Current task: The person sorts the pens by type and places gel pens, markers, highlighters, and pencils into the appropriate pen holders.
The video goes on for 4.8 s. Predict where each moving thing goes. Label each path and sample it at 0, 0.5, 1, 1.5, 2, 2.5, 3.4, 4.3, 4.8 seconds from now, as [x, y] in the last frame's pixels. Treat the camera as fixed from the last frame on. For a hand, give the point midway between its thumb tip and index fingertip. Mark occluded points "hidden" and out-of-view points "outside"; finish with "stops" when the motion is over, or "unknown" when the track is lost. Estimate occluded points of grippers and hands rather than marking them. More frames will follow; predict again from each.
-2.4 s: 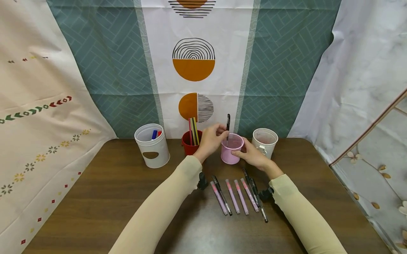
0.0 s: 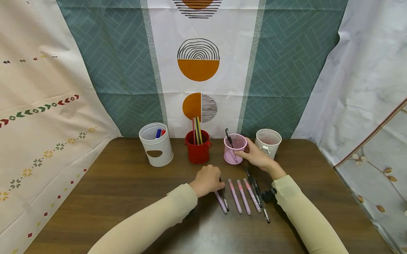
black gel pen: [225, 195] [219, 185] [221, 172] [222, 161] [223, 146] [223, 130] [227, 131] [234, 141] [234, 141]
left hand: [217, 185] [216, 181] [219, 170] [220, 159] [221, 144] [222, 127] [225, 130] [229, 143] [243, 172]

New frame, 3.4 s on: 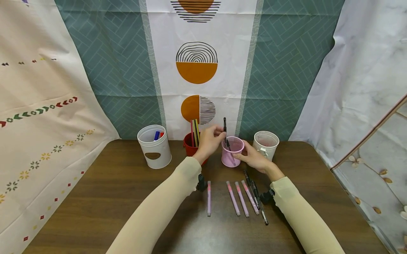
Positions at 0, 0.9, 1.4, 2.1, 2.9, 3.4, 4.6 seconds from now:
black gel pen: [225, 133] [233, 143] stops
black gel pen: [252, 190] [252, 190] [252, 190] [252, 190] [249, 192] [245, 188] [237, 176]
left hand: [223, 132] [227, 145] [241, 174] [250, 190] [246, 190] [244, 188] [236, 179]

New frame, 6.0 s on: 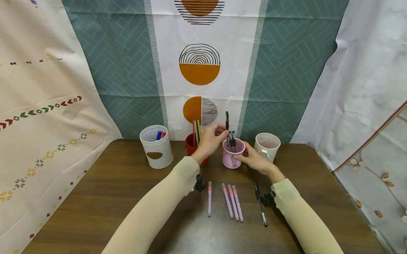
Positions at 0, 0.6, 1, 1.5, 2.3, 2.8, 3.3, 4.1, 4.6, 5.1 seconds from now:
black gel pen: [228, 129] [227, 135] [228, 144] stops
black gel pen: [261, 204] [261, 204] [261, 204] [261, 204] [261, 204] [261, 206] [258, 204] [248, 198] [243, 185] [229, 159]
left hand: [226, 131] [226, 136] [225, 135] [226, 143] [251, 192] [258, 213] [256, 211] [242, 203] [235, 192] [227, 167]

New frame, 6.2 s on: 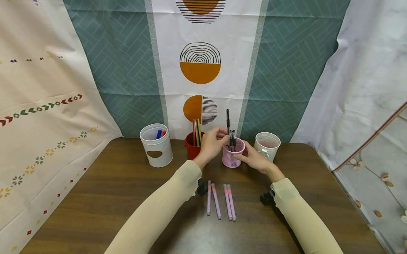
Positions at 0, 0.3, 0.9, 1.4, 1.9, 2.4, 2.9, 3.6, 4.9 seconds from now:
black gel pen: [228, 128] [228, 129] [227, 131] [231, 143] hidden hidden hidden hidden hidden
left hand: [227, 135] [227, 137] [225, 137] [225, 138] [223, 145] [218, 154] [214, 160] [211, 166] [206, 195]
right hand: [233, 148] [233, 149] [233, 148] [232, 148] [232, 150] [254, 148] [278, 133] [275, 138] [267, 143]

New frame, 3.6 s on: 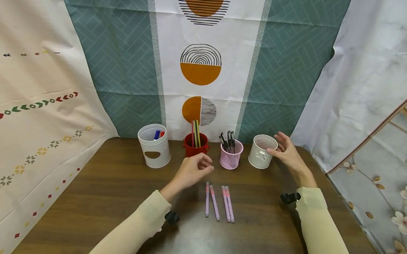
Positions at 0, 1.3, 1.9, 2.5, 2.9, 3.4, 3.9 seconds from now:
pink highlighter: [207, 199] [207, 199] [203, 195] [209, 178] [224, 161] [242, 143] [252, 132]
left hand: [210, 167] [205, 196] [202, 194] [209, 175] [223, 158] [240, 142] [251, 130]
right hand: [273, 140] [265, 145] [265, 145] stops

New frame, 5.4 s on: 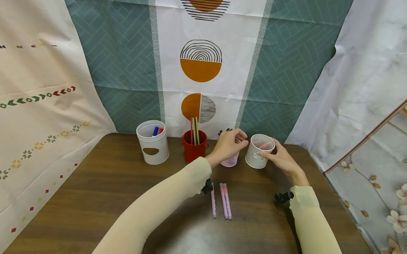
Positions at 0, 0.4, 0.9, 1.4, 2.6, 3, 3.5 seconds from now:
pink highlighter: [214, 200] [214, 200] [214, 200] [214, 200] [208, 182] [215, 174] [235, 156]
left hand: [245, 141] [231, 158] [214, 183] [208, 193] [210, 180] [220, 169] [237, 153]

